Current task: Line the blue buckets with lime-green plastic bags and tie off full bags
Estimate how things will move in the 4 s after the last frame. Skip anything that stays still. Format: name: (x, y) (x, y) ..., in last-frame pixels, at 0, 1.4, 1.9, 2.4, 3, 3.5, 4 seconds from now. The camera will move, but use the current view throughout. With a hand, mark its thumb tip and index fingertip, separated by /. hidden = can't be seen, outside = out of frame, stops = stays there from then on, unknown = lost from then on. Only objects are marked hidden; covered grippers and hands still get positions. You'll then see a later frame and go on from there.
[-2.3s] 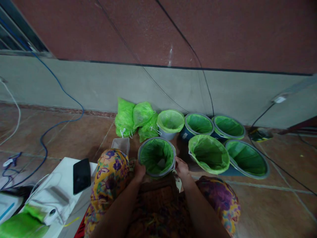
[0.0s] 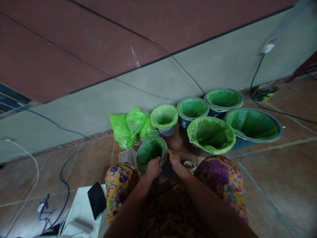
blue bucket with grey rim and green liner: (152, 156) (152, 160) (152, 161) (154, 159) (153, 156) (158, 156) (158, 153)
left hand: (160, 165)/(162, 161) (163, 155)/(163, 156) (166, 158)/(165, 159) (163, 173)/(165, 171) (155, 175)/(157, 175) unknown

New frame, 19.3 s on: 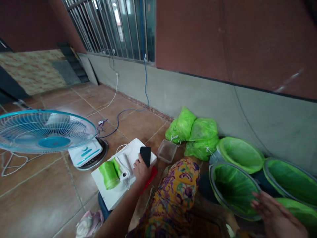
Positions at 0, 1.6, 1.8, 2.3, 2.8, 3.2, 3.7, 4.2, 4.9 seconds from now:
black smartphone: (145, 157) (211, 202) (208, 197) (207, 196) (206, 195) (209, 196) (210, 198) stops
left hand: (151, 165)/(139, 155) (200, 190)/(226, 223) (195, 185)/(220, 214) (195, 184)/(218, 210) (194, 185)/(216, 211) (196, 185)/(219, 212) (198, 186)/(221, 214) (199, 188)/(218, 208) (200, 188)/(221, 212)
right hand: (264, 200)/(261, 198) (249, 202)/(223, 190) (233, 200)/(216, 191) (226, 199)/(218, 199) (225, 203)/(215, 192) (224, 202)/(217, 199) (224, 204)/(215, 196) (221, 201)/(214, 194) (231, 203)/(213, 196)

